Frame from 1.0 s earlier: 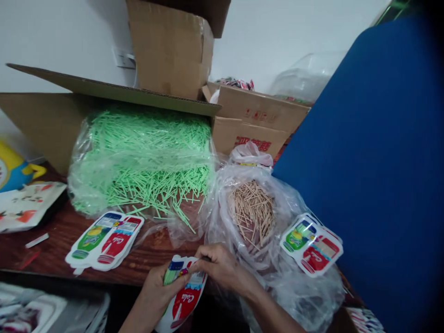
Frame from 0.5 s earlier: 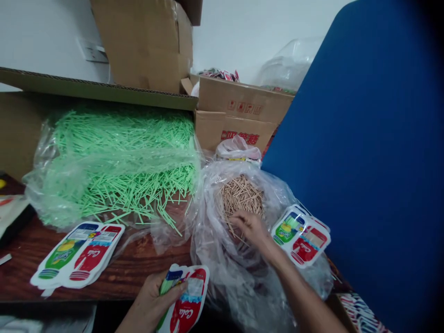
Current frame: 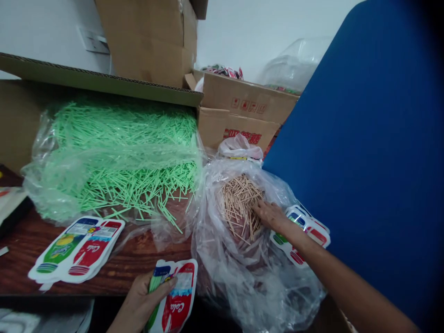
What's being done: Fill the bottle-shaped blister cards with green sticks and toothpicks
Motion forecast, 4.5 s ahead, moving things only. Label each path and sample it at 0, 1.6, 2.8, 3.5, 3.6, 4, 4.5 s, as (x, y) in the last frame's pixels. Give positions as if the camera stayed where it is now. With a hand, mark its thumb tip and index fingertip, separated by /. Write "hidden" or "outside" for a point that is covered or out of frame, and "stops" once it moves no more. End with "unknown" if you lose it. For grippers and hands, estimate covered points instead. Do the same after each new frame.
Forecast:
bottle-shaped green and red blister card: (173, 294) (172, 297) (172, 298) (172, 299) (173, 299) (175, 297) (183, 299)
bunch of wooden toothpicks: hidden (239, 228) hidden (235, 228) (234, 228) (238, 229) (244, 242)
left hand: (178, 279)/(170, 293) (178, 278)/(176, 287) (178, 277)/(176, 286) (179, 278)/(175, 290) (180, 277)/(175, 291) (181, 278)/(179, 288) (188, 285)/(183, 296)
right hand: (260, 213)/(253, 211) (238, 220)/(237, 221) unknown

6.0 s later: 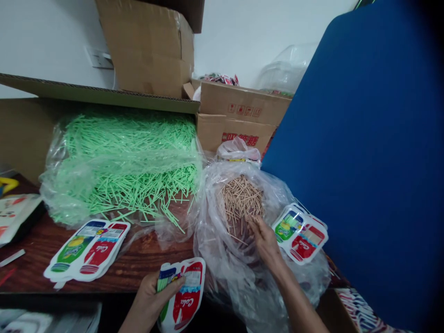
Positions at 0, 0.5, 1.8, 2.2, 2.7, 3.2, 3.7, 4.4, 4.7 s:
bottle-shaped green and red blister card: (182, 293) (181, 292) (180, 308) (176, 307) (172, 300) (168, 289) (168, 279) (177, 284) (186, 288)
bunch of wooden toothpicks: (250, 223) (239, 231) (211, 247) (201, 252) (192, 267) (185, 271) (185, 262) (195, 264) (201, 269)
left hand: (187, 279)/(183, 289) (186, 279)/(182, 288) (187, 290)/(189, 298) (184, 290)/(186, 294) (182, 282)/(185, 284) (177, 272)/(181, 275) (178, 267)/(180, 269) (181, 267)/(180, 263) (183, 270)/(181, 261)
right hand: (249, 224)/(243, 223) (241, 241)/(234, 239) (215, 237)/(213, 236) (203, 243)/(202, 241) (195, 257)/(189, 257) (196, 261)/(185, 253) (195, 260)/(196, 248) (193, 273)/(191, 258) (197, 279)/(195, 268)

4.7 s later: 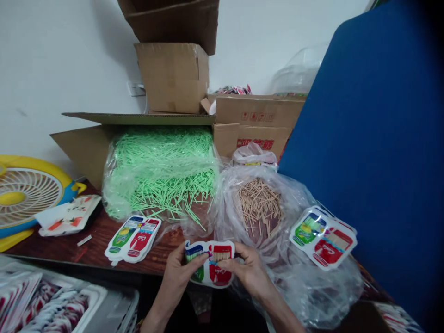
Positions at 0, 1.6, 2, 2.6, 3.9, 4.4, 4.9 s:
bottle-shaped green and red blister card: (210, 264) hidden (307, 228) stops
left hand: (206, 255)/(204, 249) (212, 261)/(211, 271) (152, 239)/(155, 234) (122, 236)/(117, 230) stops

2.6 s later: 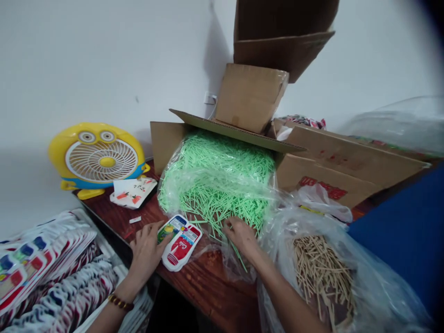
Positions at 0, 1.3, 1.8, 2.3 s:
right hand: (226, 229)/(225, 227) (200, 222)/(198, 220) (202, 219)/(200, 217) (216, 207)/(215, 210)

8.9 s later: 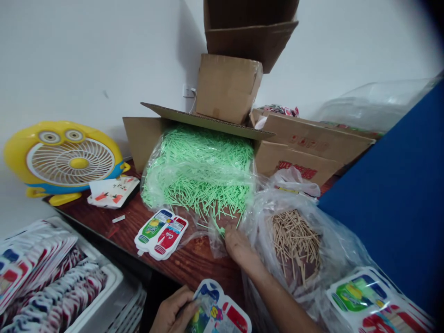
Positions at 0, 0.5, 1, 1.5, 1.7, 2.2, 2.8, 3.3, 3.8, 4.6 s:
bottle-shaped green and red blister card: (219, 314) (219, 316) (217, 328) outside outside (222, 332) (222, 330) (223, 331) (221, 326) (223, 326)
bunch of green sticks: (221, 230) (236, 231) (241, 240) (234, 274) (226, 277) (211, 295) (212, 299) (212, 299) (210, 297) (213, 298)
left hand: (201, 298)/(199, 320) (202, 299)/(197, 320) (200, 300)/(200, 321) (205, 303)/(202, 325) (207, 304)/(206, 319) (206, 296)/(209, 301) (208, 291)/(211, 299) (207, 288)/(208, 307) (206, 287)/(204, 307) (209, 289)/(210, 304)
right hand: (226, 235)/(226, 234) (231, 227)/(229, 226) (241, 234)/(238, 231) (236, 267)/(235, 265) (221, 281)/(219, 275) (229, 289)/(216, 263) (227, 292)/(212, 283) (230, 289)/(215, 275) (229, 282)/(215, 276) (223, 283)/(213, 283)

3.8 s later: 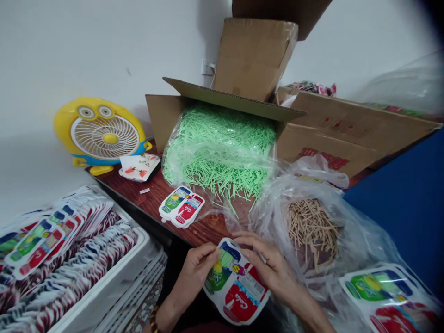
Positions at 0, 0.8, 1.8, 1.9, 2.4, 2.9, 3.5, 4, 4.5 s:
bottle-shaped green and red blister card: (236, 283) (238, 284) (235, 268) (235, 267) (243, 271) (253, 289) (247, 298) (262, 293) (266, 290)
bunch of green sticks: (226, 260) (229, 262) (228, 255) (230, 256) (241, 259) (243, 268) hidden hidden hidden
left hand: (223, 252)/(220, 267) (225, 254)/(225, 266) (235, 264)/(236, 261) (237, 263)/(237, 260) (246, 266)/(245, 265) (248, 275)/(247, 282) (258, 284)/(250, 271) (269, 285)/(260, 286) (274, 287)/(263, 292)
right hand: (245, 251)/(232, 244) (240, 251)/(230, 250) (248, 256)/(243, 247) (249, 258)/(245, 257) (260, 261)/(258, 265) (265, 268)/(265, 273) (258, 274)/(259, 279) (271, 274)/(272, 284) (308, 216)/(305, 219)

